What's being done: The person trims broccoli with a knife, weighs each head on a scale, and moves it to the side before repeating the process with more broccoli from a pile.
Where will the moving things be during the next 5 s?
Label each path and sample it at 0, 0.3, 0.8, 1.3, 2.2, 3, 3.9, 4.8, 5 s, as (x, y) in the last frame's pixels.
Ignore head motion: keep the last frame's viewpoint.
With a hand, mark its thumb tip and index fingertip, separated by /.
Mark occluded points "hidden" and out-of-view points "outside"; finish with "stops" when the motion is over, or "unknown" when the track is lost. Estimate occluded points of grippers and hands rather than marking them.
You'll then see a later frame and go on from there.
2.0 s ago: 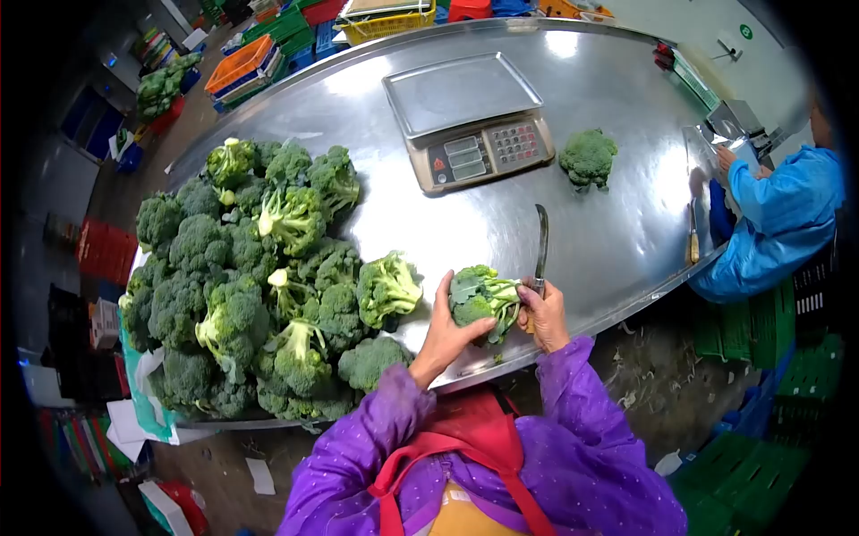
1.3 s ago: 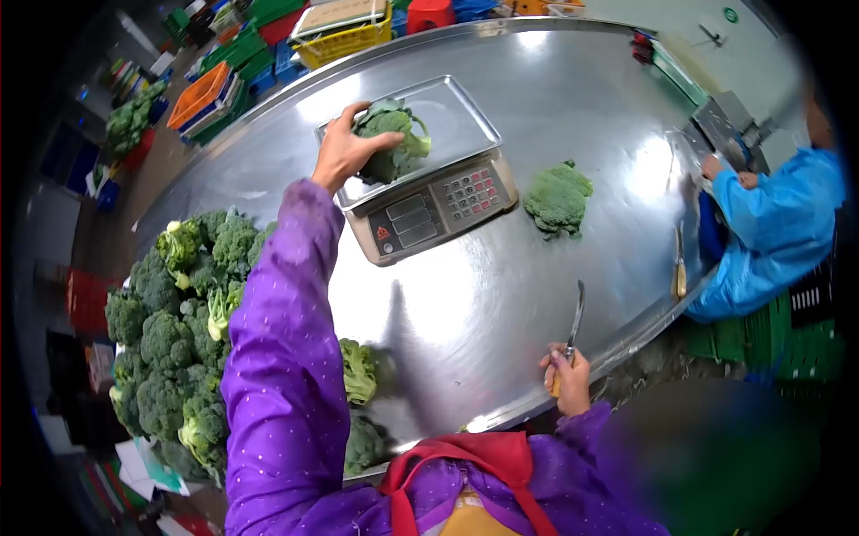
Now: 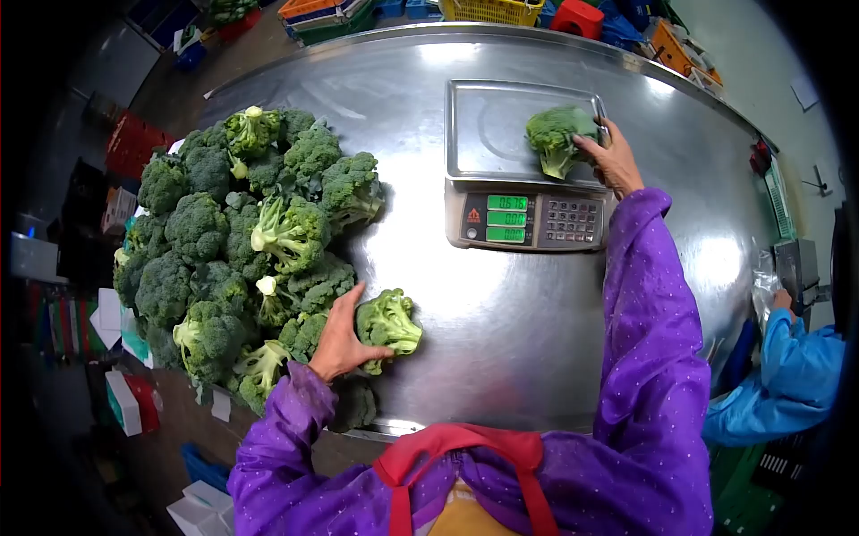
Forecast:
curved knife with wooden handle: (600, 127) (619, 132) (650, 169) (661, 171) (702, 364) (700, 374) (670, 345) (501, 341) (481, 349)
small leafy broccoli head: (561, 138) (575, 143) (611, 153) (611, 154) (643, 363) stops
round broccoli head: (388, 326) (395, 317) (501, 115) (514, 121) (514, 121) (641, 293) (640, 303) stops
broccoli head with pale stalk: (289, 232) (289, 232) (289, 232) (289, 232) (289, 232) (289, 232) (341, 244) (449, 339) (446, 333)
left hand: (391, 350)/(368, 291) (394, 320)/(379, 288) (500, 137)/(487, 82) (586, 171)/(572, 123) (540, 135)/(520, 81) (613, 325)/(641, 279) (327, 258)/(311, 219) (453, 380)/(433, 330) (455, 364)/(427, 317)
right hand: (575, 136)/(591, 121) (591, 145)/(600, 139) (626, 166)/(630, 169) (632, 172)/(637, 168) (686, 364)/(698, 353) (692, 377)/(695, 372) (647, 346)/(652, 338) (483, 360)/(488, 355) (486, 378)/(495, 373)

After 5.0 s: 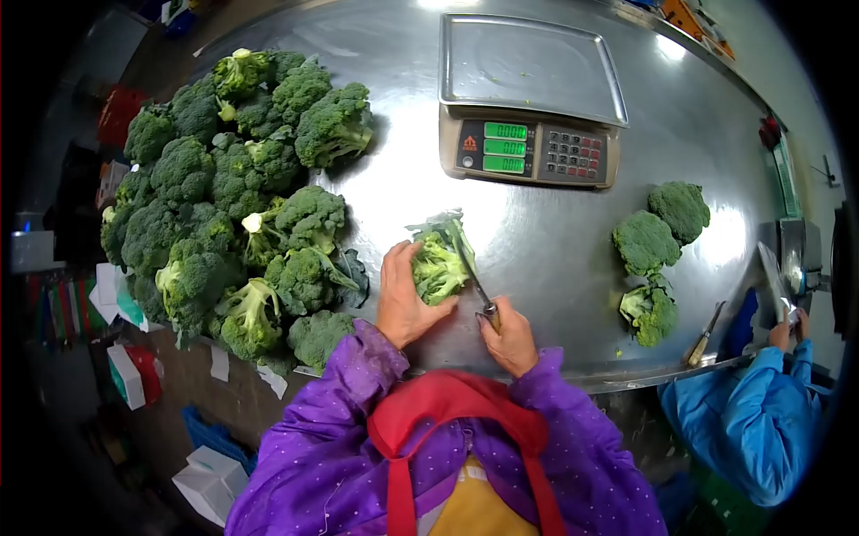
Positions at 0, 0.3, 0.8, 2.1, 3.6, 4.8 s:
curved knife with wooden handle: (476, 283) (478, 278) (489, 277) (536, 300) (597, 325) (578, 299)
broccoli head with pale stalk: (439, 263) (450, 255) (457, 266) (685, 224) stops
large branching broccoli head: (334, 126) (334, 126) (334, 126) (334, 126) (334, 126) (536, 61)
left hand: (448, 297)/(417, 244) (456, 277)/(431, 233) (459, 281)/(442, 233) (418, 53)/(363, 24) (647, 209)/(647, 171) (524, 66)/(527, 27)
right hand: (482, 315)/(492, 310) (484, 308)/(495, 304) (483, 286)/(491, 280) (522, 314)/(525, 313) (579, 327)/(576, 325) (554, 310)/(553, 311)

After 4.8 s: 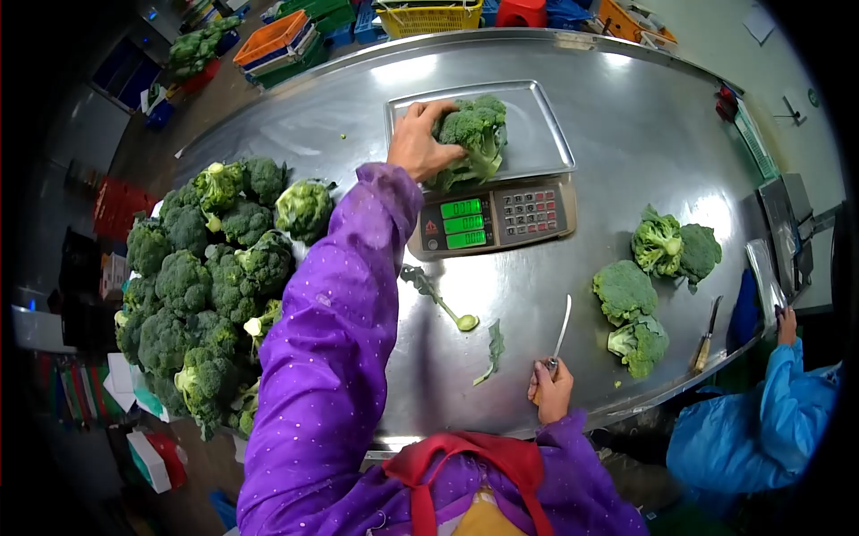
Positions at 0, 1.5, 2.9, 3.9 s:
curved knife with wooden handle: (558, 348) (470, 366) (442, 369) (452, 369)
large branching broccoli head: (470, 137) (388, 335) (394, 358) (391, 336)
left hand: (456, 148)/(452, 108) (376, 350)/(339, 320) (387, 382)/(358, 349) (369, 356)/(368, 306)
right hand: (537, 364)/(536, 365) (462, 381)/(470, 377) (447, 391)/(455, 381) (473, 376)/(474, 365)

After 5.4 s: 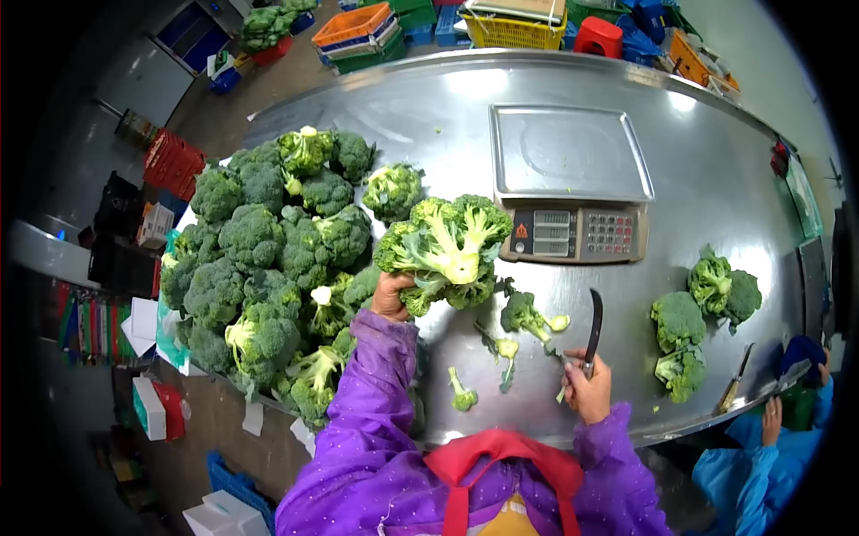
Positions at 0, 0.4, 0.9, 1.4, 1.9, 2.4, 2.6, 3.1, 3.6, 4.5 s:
curved knife with wooden handle: (592, 346) (593, 359) (576, 348) (569, 304) (548, 313) (560, 323) (556, 369) (514, 358) (523, 360) (557, 304)
large branching broccoli head: (443, 251) (430, 132) (421, 160) stops
broad leafy broccoli head: (393, 190) (393, 190) (406, 197) (466, 250) (476, 347) (485, 344) (450, 330) (454, 312) (466, 317) (489, 289)
left hand: (408, 282)/(411, 245) (406, 133)/(409, 137) (405, 195)/(378, 183) (459, 273)/(458, 232) (445, 366)/(446, 319) (463, 363)/(465, 331) (444, 344)/(427, 320) (451, 352)/(431, 292) (467, 359)/(445, 307) (495, 338)/(455, 290)
right hand: (565, 367)/(566, 357) (569, 379)/(569, 372) (556, 369)/(556, 365) (548, 325)/(539, 316) (524, 340)/(517, 316) (532, 342)/(526, 332) (543, 367)/(546, 360) (541, 372)/(543, 364) (549, 372)/(549, 364) (528, 319)/(523, 326)

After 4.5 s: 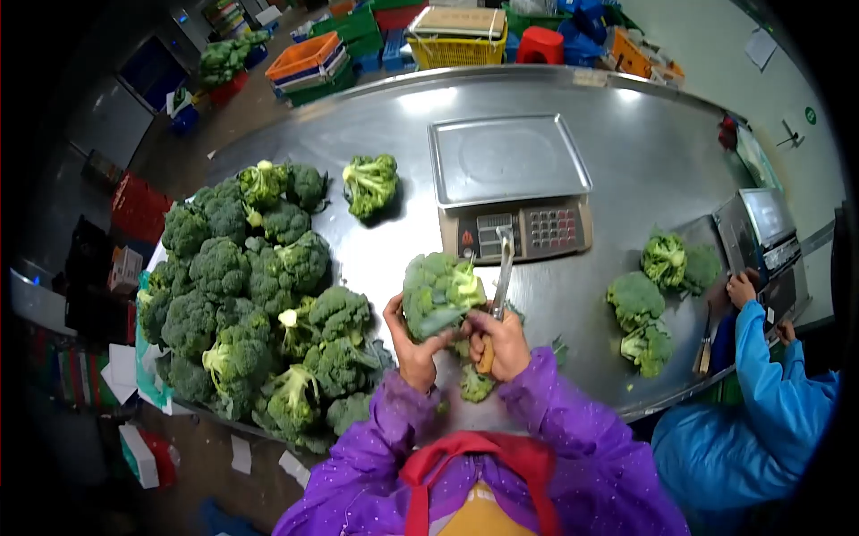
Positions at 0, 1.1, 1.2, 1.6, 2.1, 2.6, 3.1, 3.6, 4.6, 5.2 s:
curved knife with wooden handle: (501, 295) (525, 295) (517, 291) (542, 292) (505, 348) (533, 349) (549, 360) (610, 297) (579, 373) (577, 270)
broad leafy broccoli head: (440, 293) (440, 314) (444, 327) (433, 325) (422, 318) (414, 281) (488, 165) (506, 161) (478, 192) (517, 262)
digital weighing scale: (511, 189) (511, 189) (511, 189) (511, 189) (511, 189) (511, 189) (511, 189) (510, 191) (488, 217) (488, 217)
left hand: (446, 333)/(404, 294) (443, 352)/(414, 303) (451, 362)/(420, 313) (437, 360)/(396, 313) (430, 330)/(413, 308) (445, 310)/(411, 257) (477, 189)/(454, 137) (439, 222)/(444, 223) (479, 216)/(474, 162) (506, 288)/(498, 241)
right hand: (475, 312)/(472, 319) (499, 322)/(498, 301) (496, 309)/(490, 302) (503, 306)/(500, 318) (509, 370)/(515, 363) (526, 369)/(532, 370) (538, 380)/(542, 381) (589, 305)/(589, 300) (556, 388)/(554, 385) (544, 283)/(548, 283)

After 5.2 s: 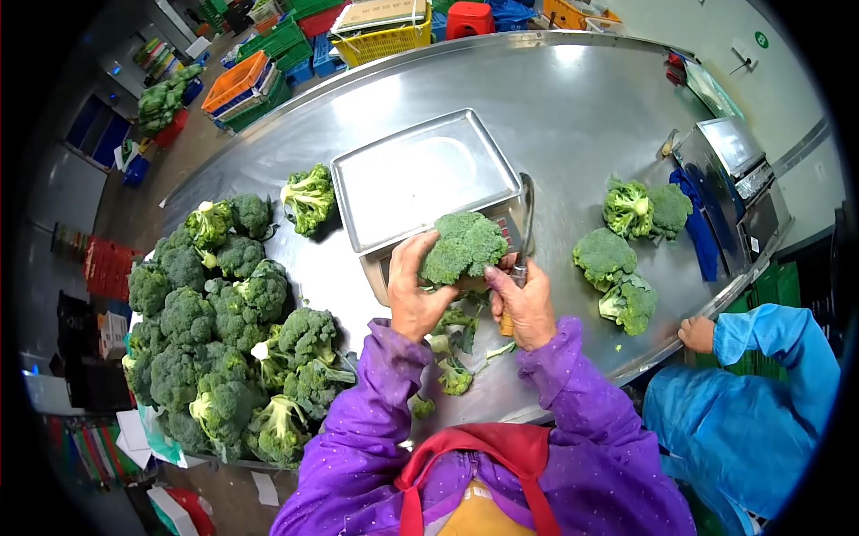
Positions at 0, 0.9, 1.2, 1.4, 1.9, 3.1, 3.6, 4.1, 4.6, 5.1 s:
curved knife with wooden handle: (522, 248) (624, 303) (627, 340) (623, 313) (445, 349) hidden hidden (719, 160) (629, 191) (297, 389)
broad leafy broccoli head: (464, 248) (577, 203) (654, 242) (697, 276) stops
left hand: (453, 281)/(431, 235) (575, 220)/(567, 177) (648, 247)/(646, 205) (510, 284)/(502, 255) (345, 413)/(324, 375) unknown
right hand: (487, 270)/(495, 267) (589, 319)/(589, 309) (623, 326)/(624, 317) (598, 318)/(599, 308) (433, 359)/(430, 350) unknown

